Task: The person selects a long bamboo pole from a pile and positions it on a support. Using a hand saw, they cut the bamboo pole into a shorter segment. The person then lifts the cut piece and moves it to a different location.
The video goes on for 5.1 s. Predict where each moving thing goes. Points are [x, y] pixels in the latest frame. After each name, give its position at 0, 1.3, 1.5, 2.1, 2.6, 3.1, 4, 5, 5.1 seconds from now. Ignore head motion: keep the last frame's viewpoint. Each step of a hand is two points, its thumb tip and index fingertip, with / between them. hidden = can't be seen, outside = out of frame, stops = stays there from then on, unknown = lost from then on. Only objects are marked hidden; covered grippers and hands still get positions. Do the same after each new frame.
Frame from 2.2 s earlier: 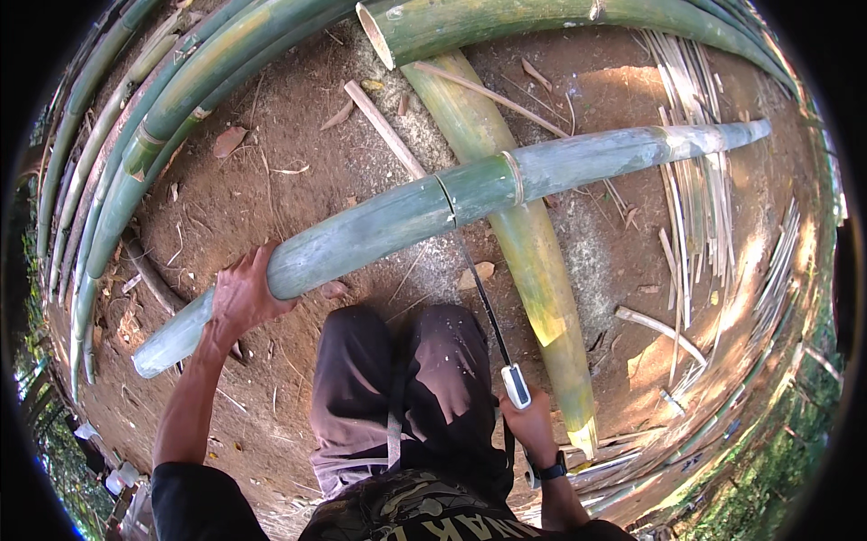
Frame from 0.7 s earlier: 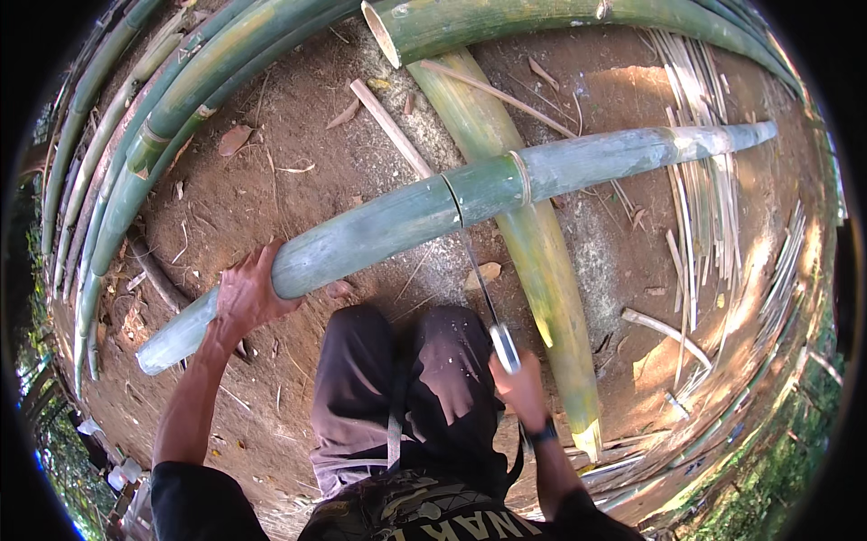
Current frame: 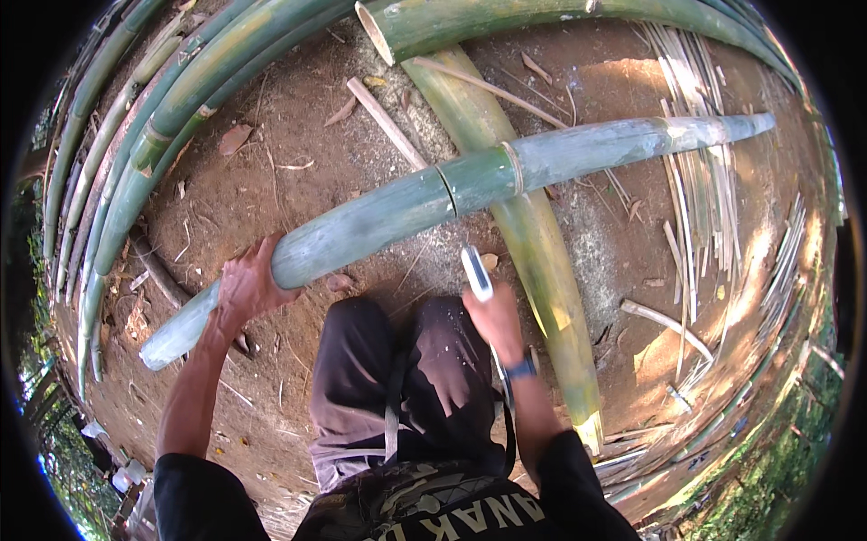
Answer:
hand saw with white and blue handle: [469, 253] [457, 235] [478, 310] [495, 367] [492, 360] [487, 348] [487, 359] [491, 349] [478, 320]
right hand: [466, 295]/[474, 300] [455, 264]/[462, 265] [478, 345]/[483, 345] [496, 386]/[497, 379] [493, 392]/[497, 384] [486, 383]/[492, 375] [486, 389]/[495, 384] [487, 363]/[492, 362] [482, 347]/[487, 347]

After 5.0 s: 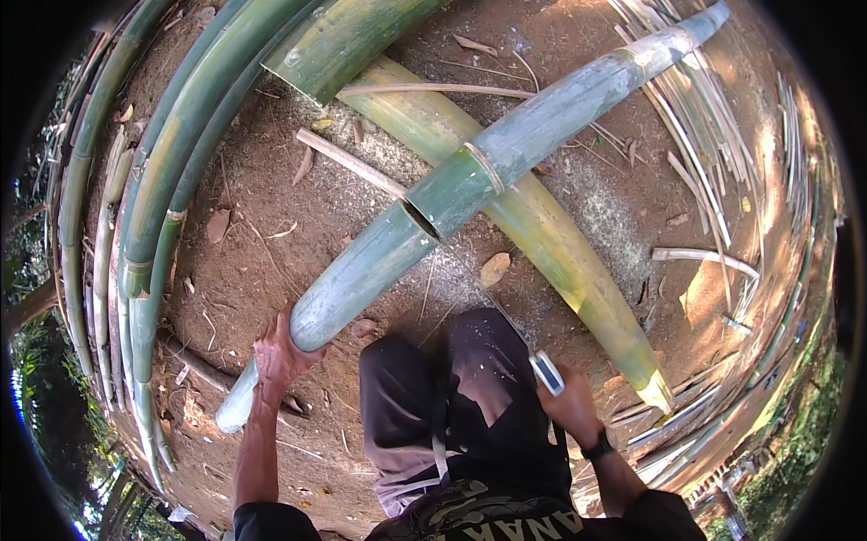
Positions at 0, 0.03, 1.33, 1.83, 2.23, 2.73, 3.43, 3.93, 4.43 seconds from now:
hand saw with white and blue handle: [531, 350] [510, 324] [522, 341] [524, 344] [483, 285] [497, 298] [507, 310] [491, 285] [468, 255]
long blue-green bamboo pole: [572, 104] [574, 104] [575, 101] [576, 103] [578, 107] [577, 106] [579, 111] stops
right hand: [530, 366]/[536, 362] [521, 351]/[527, 348] [529, 377]/[536, 369] [529, 376]/[536, 366] [502, 328]/[511, 324] [509, 337]/[518, 334] [512, 335]/[523, 335] [499, 321]/[509, 319] [488, 298]/[496, 298]

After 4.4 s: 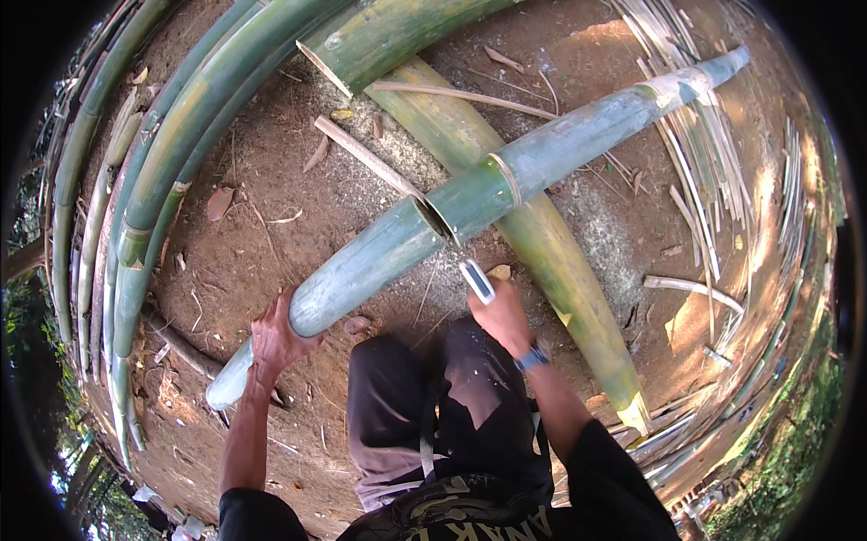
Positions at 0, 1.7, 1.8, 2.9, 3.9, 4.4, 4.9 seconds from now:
hand saw with white and blue handle: [463, 262] [521, 337] [520, 336] [599, 301] [623, 296] [649, 289] [707, 361]
short green bamboo segment: [321, 298] [310, 304] [309, 303] [394, 286] outside hidden hidden
long blue-green bamboo pole: [588, 131] [627, 126] stops
left hand: [315, 331]/[291, 285] [305, 335]/[275, 291] [305, 339]/[275, 293] [430, 287]/[395, 226] [643, 43]/outside unknown
right hand: [480, 306]/[487, 307] [526, 389]/[536, 385] [525, 387]/[536, 384] [571, 356]/[578, 363] [598, 346]/[598, 347] [613, 345]/[615, 350] [664, 398]/[662, 401]

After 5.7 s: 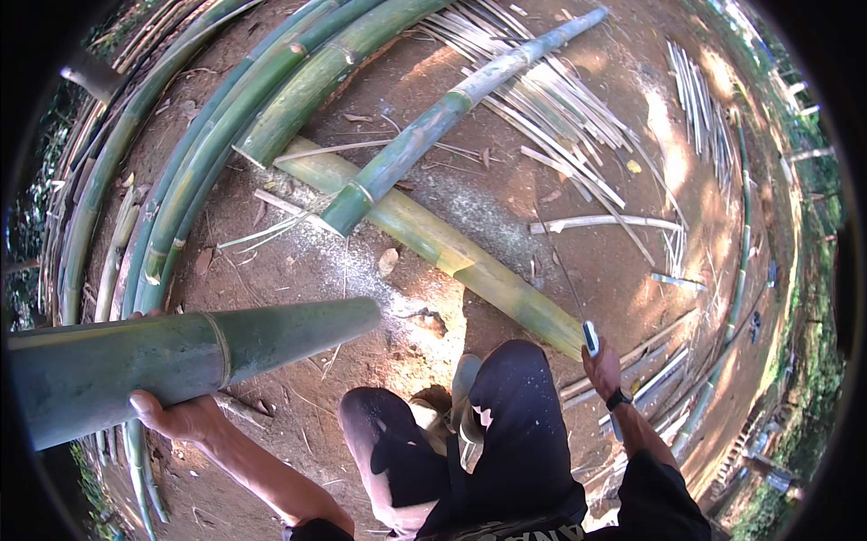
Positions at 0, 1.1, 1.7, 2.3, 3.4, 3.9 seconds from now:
hand saw with white and blue handle: [584, 316] outside outside outside outside outside
short green bamboo segment: [183, 356] [323, 376] [623, 488] [666, 500] [678, 515] [673, 515]
left hand: [133, 391]/[119, 329] [321, 461]/[303, 329] [594, 524]/[636, 462] [660, 516]/[672, 485] [677, 524]/[688, 504] [668, 525]/[677, 506]
right hand: [584, 347]/[594, 347] outside outside outside outside outside

